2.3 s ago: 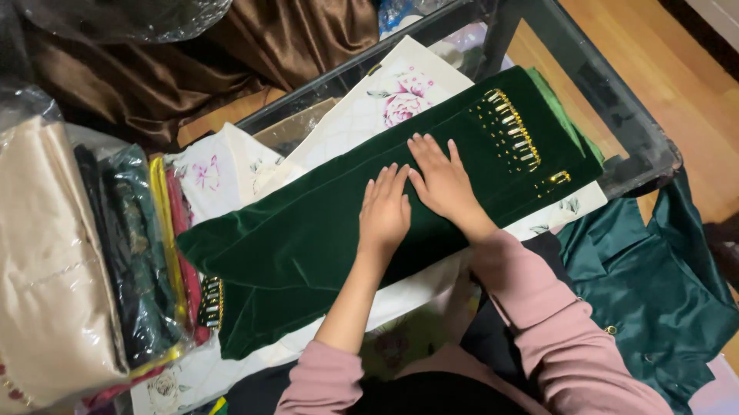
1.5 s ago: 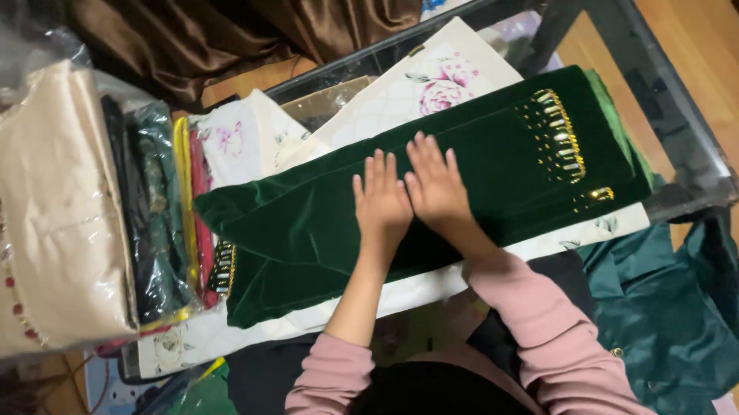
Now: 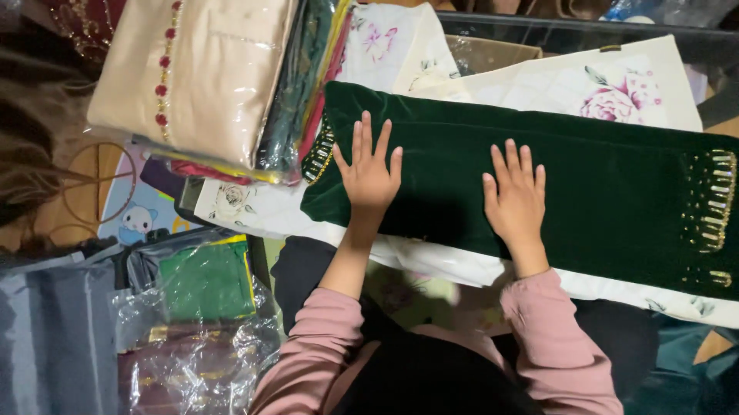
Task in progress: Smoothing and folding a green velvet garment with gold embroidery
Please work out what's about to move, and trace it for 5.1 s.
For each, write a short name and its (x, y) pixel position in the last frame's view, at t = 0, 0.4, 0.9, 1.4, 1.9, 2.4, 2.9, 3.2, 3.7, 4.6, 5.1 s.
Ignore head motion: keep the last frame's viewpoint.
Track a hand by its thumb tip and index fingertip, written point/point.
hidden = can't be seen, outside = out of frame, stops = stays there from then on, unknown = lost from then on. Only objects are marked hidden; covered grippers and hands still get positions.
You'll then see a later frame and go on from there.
left hand: (400, 149)/(390, 120) (418, 165)/(416, 134) (413, 182)/(409, 197) (392, 171)/(393, 192) (406, 140)/(399, 149) (404, 117)/(381, 100) (405, 122)/(362, 89) (363, 106)/(349, 84) (422, 144)/(413, 113) (463, 232)/(497, 199) (473, 237)/(490, 212)
right hand: (487, 179)/(493, 148) (436, 214)/(443, 169) (467, 242)/(475, 237) (459, 233)/(455, 229) (458, 187)/(449, 178) (434, 173)/(449, 136) (440, 132)/(463, 106) (456, 131)/(476, 104) (493, 183)/(510, 150) (601, 250)/(611, 185) (655, 245)/(657, 203)

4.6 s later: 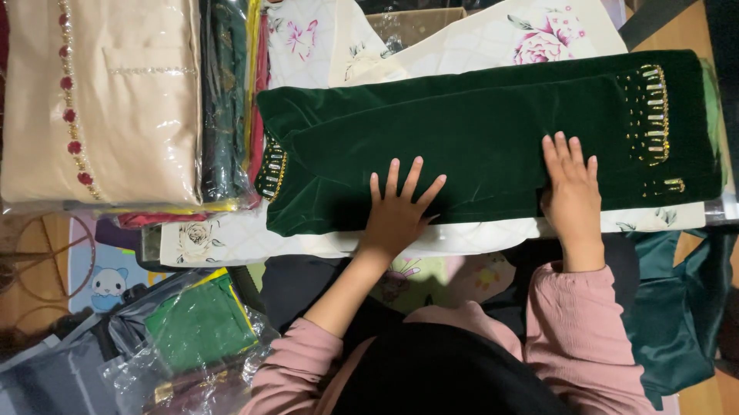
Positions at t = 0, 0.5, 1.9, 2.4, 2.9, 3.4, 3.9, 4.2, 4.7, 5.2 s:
green velvet garment with gold embroidery: (487, 144) (487, 144) (487, 144) (482, 148) (479, 147) (469, 148) stops
left hand: (423, 216)/(444, 177) (431, 220)/(440, 192) (365, 168)/(367, 142) (350, 175)/(347, 186) (335, 174)/(338, 182) (386, 169)/(391, 160) (398, 197)/(350, 156) (341, 133)/(329, 105) (307, 125)/(304, 113) (388, 187)/(375, 153)
right hand: (553, 199)/(546, 136) (598, 182)/(589, 142) (425, 242)/(404, 226) (416, 220)/(412, 215) (413, 234)/(408, 229) (421, 180)/(422, 149) (456, 183)/(479, 152) (422, 149)/(430, 110) (434, 142)/(449, 110) (465, 166)/(478, 135)

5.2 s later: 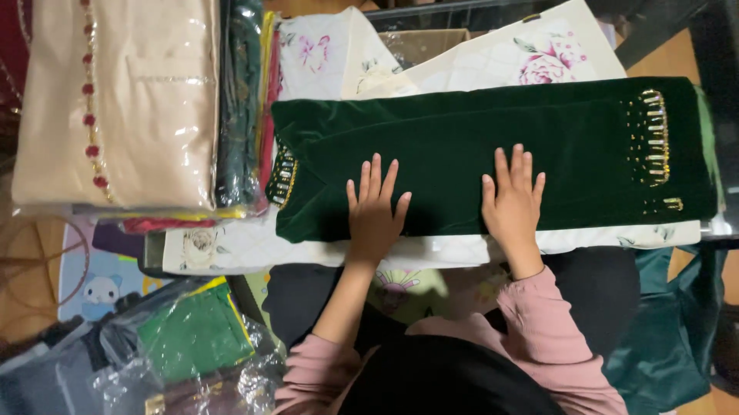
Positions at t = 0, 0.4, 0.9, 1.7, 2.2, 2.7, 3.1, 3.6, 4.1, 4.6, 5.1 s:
green velvet garment with gold embroidery: (491, 161) (491, 161) (483, 168) (511, 171) (664, 134) (639, 153) (632, 151) (671, 132) stops
left hand: (408, 195)/(396, 162) (357, 229)/(326, 221) (328, 208)/(314, 223) (426, 173)/(402, 159) (578, 210)/(602, 155) (581, 233)/(607, 185) (567, 217)/(634, 229) (602, 210)/(612, 197) (569, 240)/(611, 186) (561, 210)/(609, 201) (545, 242)/(581, 207)
right hand: (485, 179)/(498, 150) (366, 232)/(357, 187) (355, 244)/(350, 184) (408, 188)/(396, 152) (650, 199)/(619, 172) (681, 201)/(664, 196) (693, 205)/(716, 223) (650, 183)/(654, 146) (637, 188)/(648, 153) (639, 171)/(688, 144) (667, 167)/(700, 146)

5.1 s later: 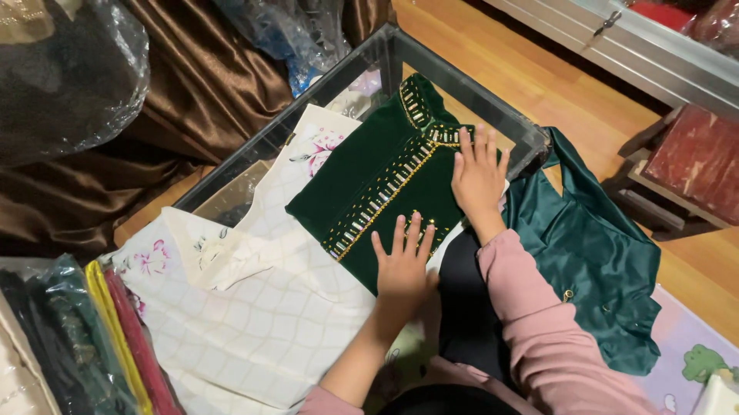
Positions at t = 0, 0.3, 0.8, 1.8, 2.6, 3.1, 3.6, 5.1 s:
green velvet garment with gold embroidery: (393, 184) (393, 184) (393, 184) (415, 188) (407, 190) stops
left hand: (434, 270)/(432, 226) (427, 231)/(416, 202) (432, 273)/(439, 231) (309, 199)/(312, 208) (299, 203)/(291, 192) (404, 231)/(384, 196) (437, 267)/(424, 223) (412, 303)/(394, 272)
right hand: (457, 155)/(462, 128) (411, 189)/(411, 154) (488, 148)/(489, 114) (437, 89)/(449, 91) (395, 123)/(408, 97) (429, 214)/(407, 187) (478, 174)/(478, 139) (463, 192)/(462, 159)

